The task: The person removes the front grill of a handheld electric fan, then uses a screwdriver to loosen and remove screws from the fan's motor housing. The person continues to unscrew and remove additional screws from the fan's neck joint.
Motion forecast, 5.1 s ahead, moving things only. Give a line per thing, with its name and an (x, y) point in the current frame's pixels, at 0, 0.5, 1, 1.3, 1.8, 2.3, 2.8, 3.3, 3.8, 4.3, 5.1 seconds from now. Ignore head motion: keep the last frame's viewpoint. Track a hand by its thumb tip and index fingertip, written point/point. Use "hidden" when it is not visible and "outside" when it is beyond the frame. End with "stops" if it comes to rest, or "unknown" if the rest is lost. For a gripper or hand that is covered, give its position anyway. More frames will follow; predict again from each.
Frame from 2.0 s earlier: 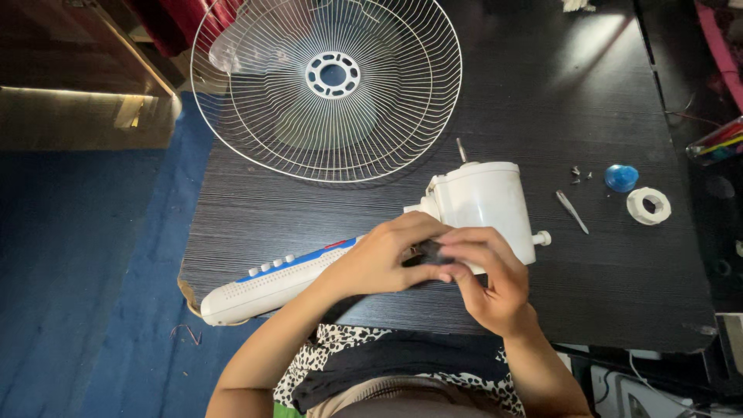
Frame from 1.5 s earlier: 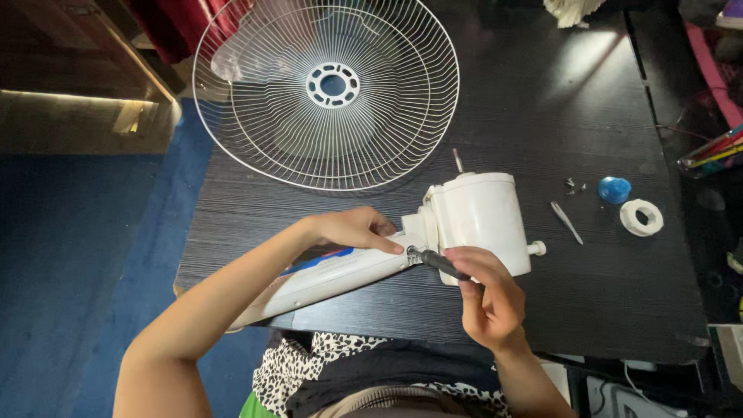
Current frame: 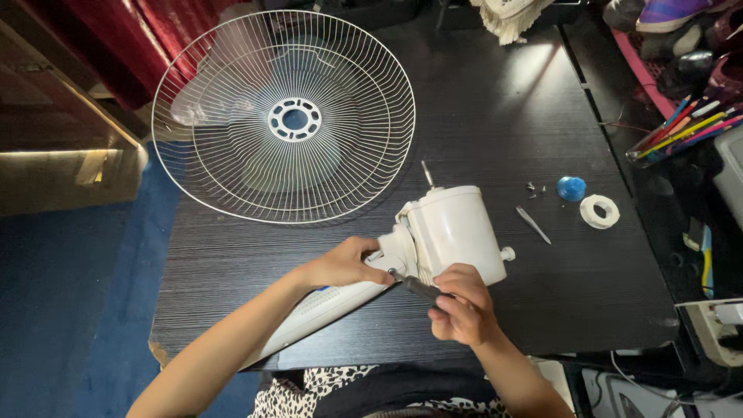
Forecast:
black-handled screwdriver: (425, 290) (436, 286) (428, 304) (424, 303) (419, 307) (425, 306) stops
left hand: (389, 282)/(394, 263) (391, 265)/(385, 231) (394, 268)/(395, 229) (395, 276)/(396, 231) (383, 262)/(369, 243) (421, 300)/(418, 302) (413, 293)/(424, 280) (431, 307)/(433, 291) (390, 284)/(379, 235) (393, 275)/(383, 238) (394, 277)/(386, 241)
right hand: (428, 310)/(441, 298) (453, 314)/(473, 305) (447, 313)/(432, 300) (424, 323)/(432, 302) (424, 324)/(423, 304) (436, 324)/(434, 303) (432, 334)/(442, 319) (442, 336)/(437, 311) (426, 329)/(432, 305) stops

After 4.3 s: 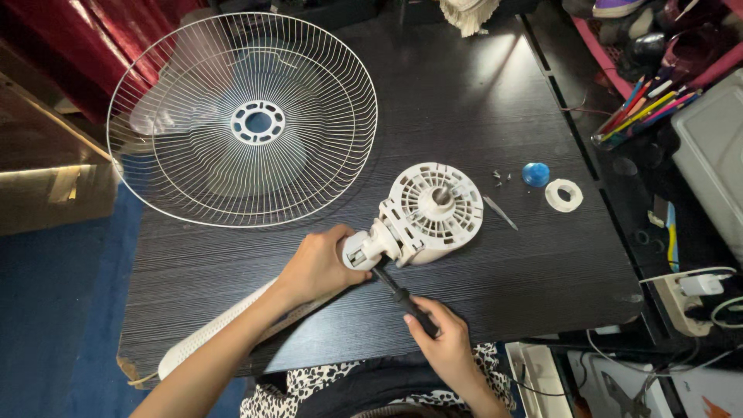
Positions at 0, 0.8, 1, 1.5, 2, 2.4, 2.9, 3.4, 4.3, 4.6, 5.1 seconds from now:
right hand: (408, 320)/(412, 299) (406, 322)/(414, 304) (405, 321)/(406, 302) (405, 318)/(411, 308) (415, 306)/(422, 287) (414, 322)/(416, 304) (411, 314)/(415, 297) stops

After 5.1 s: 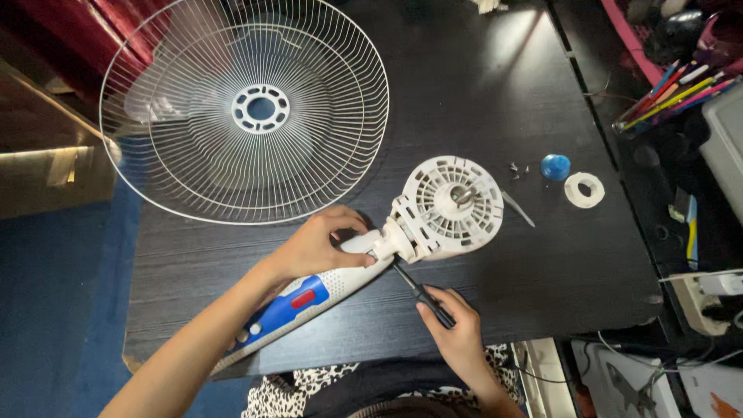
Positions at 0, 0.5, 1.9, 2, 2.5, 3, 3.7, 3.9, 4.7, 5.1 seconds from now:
left hand: (369, 264)/(368, 236) (371, 260)/(368, 236) (375, 252)/(372, 242) (376, 252)/(371, 243) (373, 284)/(356, 285) (413, 305)/(413, 290) (420, 304)/(416, 291) (414, 305)/(421, 286) (424, 318)/(415, 294) (425, 323)/(417, 286)
right hand: (420, 306)/(422, 290) (422, 301)/(426, 284) (427, 313)/(420, 297) (428, 312)/(421, 294) (416, 309)/(422, 292) (423, 333)/(428, 300) (433, 345)/(442, 320) (448, 339)/(432, 325) (435, 355)/(437, 332) (441, 357)/(435, 334)

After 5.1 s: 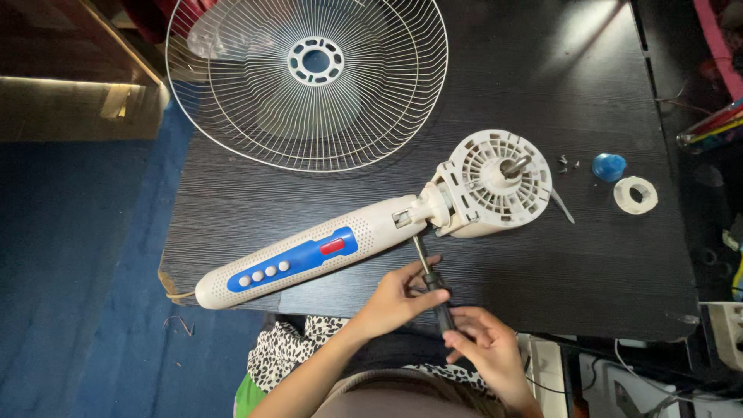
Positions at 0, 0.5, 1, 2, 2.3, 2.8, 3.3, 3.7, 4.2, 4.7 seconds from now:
black-handled screwdriver: (432, 281) (429, 282) (428, 281) (435, 281) (427, 283) (435, 279) (437, 278) (441, 273) (444, 281) (450, 282)
left hand: (440, 297)/(438, 261) (436, 290)/(438, 252) (436, 290)/(433, 246) (431, 284)/(434, 248) (436, 285)/(433, 245) (441, 286)/(440, 260) (445, 282)/(441, 252) (445, 279)/(440, 277) (443, 277)/(442, 267) (448, 282)/(449, 270)
right hand: (449, 334)/(447, 311) (449, 326)/(442, 308) (445, 333)/(439, 312) (454, 327)/(440, 308) (439, 339)/(442, 305) (443, 331)/(455, 302) (441, 331)/(457, 300) (442, 322)/(462, 290) (439, 322)/(458, 286) (449, 313)/(463, 283)

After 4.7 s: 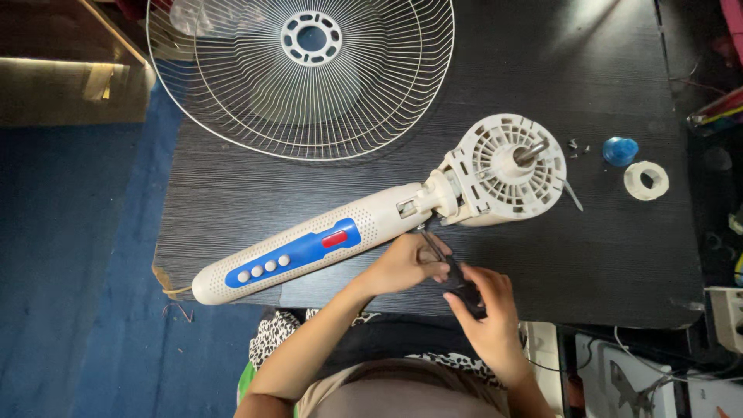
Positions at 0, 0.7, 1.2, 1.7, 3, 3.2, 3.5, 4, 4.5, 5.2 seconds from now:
white electric fan body with blue control panel: (402, 209) (402, 209) (402, 209) (408, 203) (400, 195) stops
black-handled screwdriver: (450, 267) (450, 270) (430, 296) (400, 205) (383, 167) stops
left hand: (448, 267)/(449, 255) (449, 265)/(436, 253) (433, 283)/(440, 270) (406, 238)/(396, 205) (397, 219)/(398, 184) (397, 218)/(399, 181) (398, 217)/(396, 185) (397, 218)/(397, 182) (398, 218)/(394, 182) (399, 218)/(400, 175)
right hand: (449, 298)/(464, 268) (454, 286)/(460, 265) (444, 248)/(442, 230) (416, 227)/(422, 228) (410, 235)/(408, 237) (414, 220)/(398, 226) (418, 218)/(403, 230) (409, 226)/(418, 217) stops

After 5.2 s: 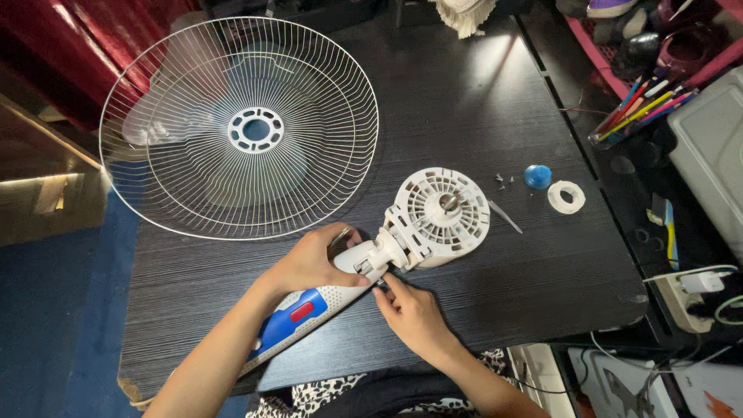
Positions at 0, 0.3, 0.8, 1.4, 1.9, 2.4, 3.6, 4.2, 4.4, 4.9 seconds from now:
right hand: (377, 293)/(381, 275) (377, 293)/(382, 275) (378, 293)/(382, 276) (377, 294)/(384, 276) (377, 295)/(382, 276) (378, 293)/(381, 278) (383, 279)/(374, 290) (379, 282)/(376, 283) (382, 275)/(370, 283) (380, 291)/(383, 285)

